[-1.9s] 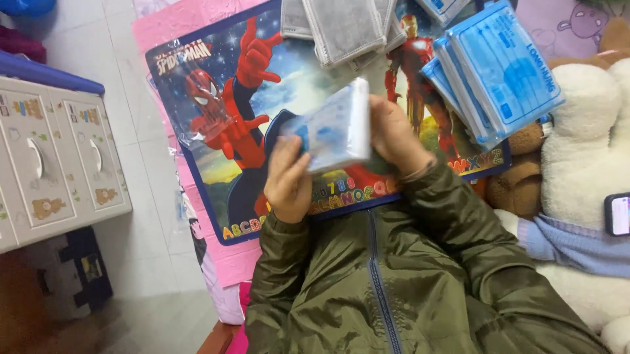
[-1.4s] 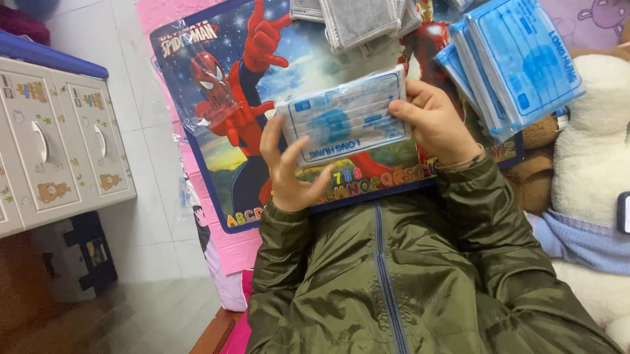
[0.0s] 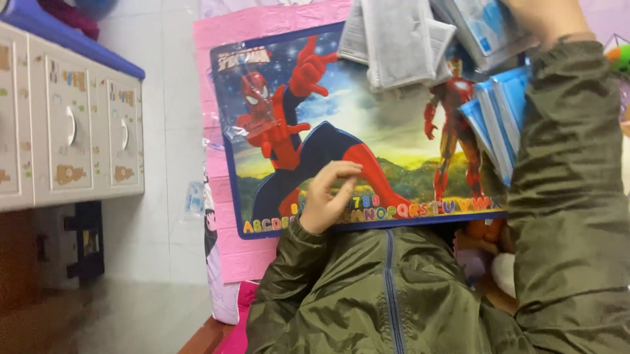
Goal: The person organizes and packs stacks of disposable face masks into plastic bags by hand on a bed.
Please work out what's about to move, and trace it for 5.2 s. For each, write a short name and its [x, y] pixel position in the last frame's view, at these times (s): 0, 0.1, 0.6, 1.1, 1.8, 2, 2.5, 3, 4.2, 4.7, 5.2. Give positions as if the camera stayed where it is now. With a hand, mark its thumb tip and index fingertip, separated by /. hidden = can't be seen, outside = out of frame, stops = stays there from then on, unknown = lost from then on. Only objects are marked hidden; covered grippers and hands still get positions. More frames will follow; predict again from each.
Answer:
blue-printed plastic pack of grey masks: [487, 22] [498, 16] [434, 54] stops
stack of grey face masks: [399, 39] [399, 39] [370, 36] [319, 128] [302, 136] [299, 138] [310, 134] [325, 137] [341, 129] stops
left hand: [353, 183]/[358, 174] [348, 172]/[351, 164] [347, 177]/[352, 166] [337, 138]/[327, 114] [346, 155]/[323, 116] [350, 160]/[321, 118] [332, 147]/[316, 123] [352, 154]/[334, 140] [329, 152]/[326, 150] [349, 159]/[337, 146] [339, 168]/[324, 129]
right hand: outside outside [385, 87]/[373, 34] [356, 179]/[343, 162] [342, 165]/[346, 132] [344, 167]/[346, 133] [357, 159]/[347, 142] [343, 162]/[347, 143] [413, 122]/[419, 114] [349, 166]/[358, 133] [390, 133]/[403, 126]

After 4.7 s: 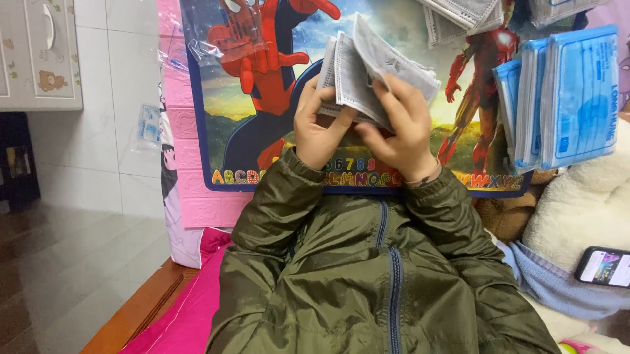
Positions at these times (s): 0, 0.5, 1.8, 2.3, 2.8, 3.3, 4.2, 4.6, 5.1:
left hand: [355, 111]/[343, 93] [340, 120]/[332, 68] [344, 114]/[331, 65] [357, 110]/[331, 67] [345, 114]/[328, 65] [357, 111]/[327, 63] [339, 113]/[326, 65] [349, 108]/[327, 64] [354, 106]/[326, 64]
right hand: [355, 122]/[375, 81] [412, 87]/[431, 80] [424, 87]/[437, 86] [357, 117]/[384, 84] [428, 82]/[429, 82] [397, 92]/[401, 83] [414, 92]/[417, 91] [412, 90]/[424, 81] [362, 108]/[379, 87]

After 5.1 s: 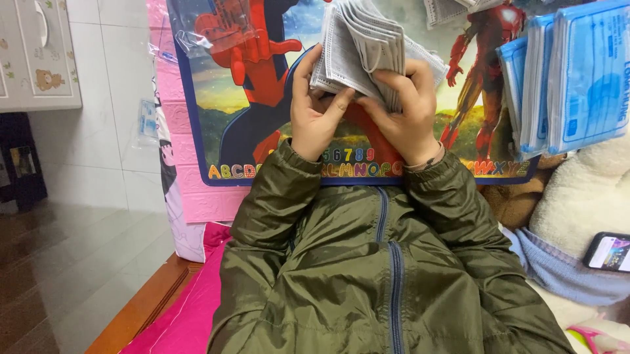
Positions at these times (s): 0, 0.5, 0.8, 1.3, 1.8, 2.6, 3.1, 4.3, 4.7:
stack of grey face masks: [368, 53] [369, 54] [376, 55] [370, 54] [376, 53] [369, 55] [375, 55] [386, 56] [371, 56]
left hand: [351, 95]/[320, 50] [342, 93]/[318, 49] [340, 97]/[318, 49] [350, 92]/[318, 47] [339, 100]/[318, 49] [353, 95]/[319, 48] [343, 97]/[320, 48] [335, 84]/[343, 81] [332, 91]/[342, 77]
right hand: [360, 97]/[376, 74] [383, 80]/[388, 77] [413, 72]/[416, 77] [386, 81]/[382, 71] [406, 79]/[413, 77] [355, 101]/[374, 73] [402, 76]/[416, 75] [417, 77]/[427, 73] [373, 97]/[380, 91]

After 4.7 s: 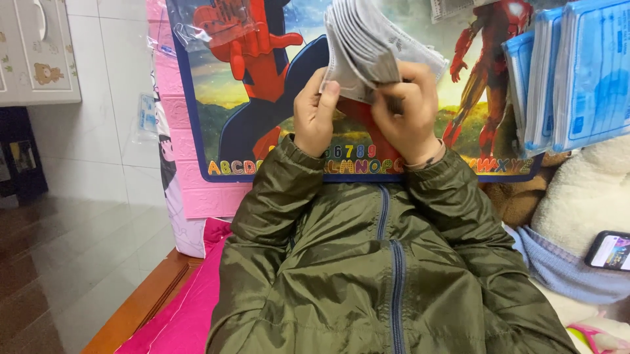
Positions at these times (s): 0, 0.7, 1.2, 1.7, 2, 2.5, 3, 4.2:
stack of grey face masks: [374, 51] [402, 63] [392, 64] [388, 99] [391, 98] [414, 68] [381, 97] [383, 90]
left hand: [334, 86]/[344, 72] [362, 109]/[338, 48] [367, 119]/[351, 65] [369, 115]/[349, 59] [369, 113]/[359, 69] [350, 113]/[347, 96] [339, 116]/[330, 73] [342, 103]/[334, 85]
right hand: [375, 93]/[383, 87] [424, 79]/[423, 50] [396, 97]/[409, 65] [371, 112]/[405, 50] [375, 109]/[398, 80] [443, 78]/[455, 52] [405, 120]/[420, 87] [356, 117]/[348, 113]

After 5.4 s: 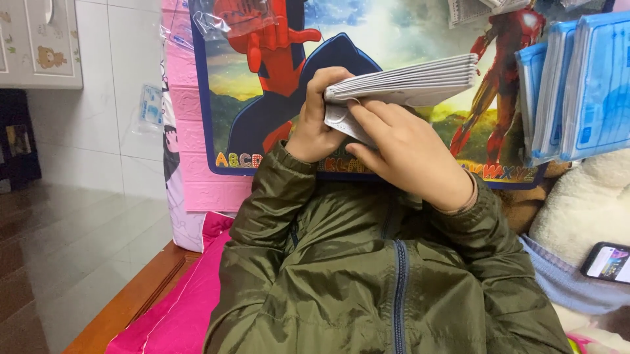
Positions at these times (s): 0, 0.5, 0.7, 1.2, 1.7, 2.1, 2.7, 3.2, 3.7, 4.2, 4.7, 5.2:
stack of grey face masks: [402, 84] [400, 98] [399, 96] [393, 100] [400, 98] [401, 110] [398, 114] [403, 96] [452, 51] [412, 102] [415, 80] [413, 94]
clear plastic bag with blue print: [235, 16] [235, 16] [235, 16] [235, 16] [235, 16] [235, 16] [235, 16] outside [267, 28] [246, 18] [248, 3] [262, 14]
left hand: [360, 112]/[346, 76] [354, 104]/[354, 87] [348, 101]/[355, 88] [357, 123]/[354, 87] [362, 114]/[356, 93] [370, 124]/[364, 101] [362, 124]/[360, 99] [302, 11]/outside [341, 32]/[330, 3] [341, 23]/outside [351, 30]/outside [338, 53]/[263, 9]
right hand: [354, 143]/[349, 107] [373, 148]/[377, 125] [383, 124]/[383, 118] [399, 102]/[402, 90] [415, 115]/[444, 56] [406, 130]/[418, 91] [407, 126]/[404, 100] [417, 119]/[424, 85] [473, 85]/[488, 55] [439, 111]/[440, 89] [440, 89]/[476, 35] [399, 99]/[429, 69]

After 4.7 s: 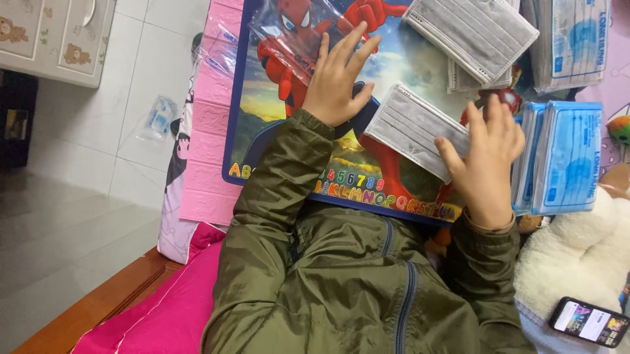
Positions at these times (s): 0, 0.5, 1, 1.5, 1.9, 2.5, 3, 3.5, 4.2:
stack of grey face masks: [418, 131] [415, 142] [401, 161] [396, 157] [370, 150] [374, 147] [376, 148] [383, 134] [393, 123]
clear plastic bag with blue print: [295, 47] [300, 57] [312, 57] [343, 49] [372, 38] [387, 41] [391, 49] [380, 41] [380, 45]
left hand: [369, 83]/[378, 40] [353, 100]/[299, 54] [285, 82]/[278, 64] [302, 75]/[300, 66] [345, 70]/[343, 58] [357, 76]/[345, 64] [359, 87]/[357, 78] [362, 87]/[363, 80] [358, 86]/[358, 73]
right hand: [438, 141]/[470, 104] [403, 144]/[430, 124] [395, 161]/[412, 134] [399, 162]/[399, 134] [382, 143]/[376, 122] [380, 137]/[378, 79] [379, 139]/[378, 79] [389, 123]/[395, 77] [399, 112]/[406, 87]

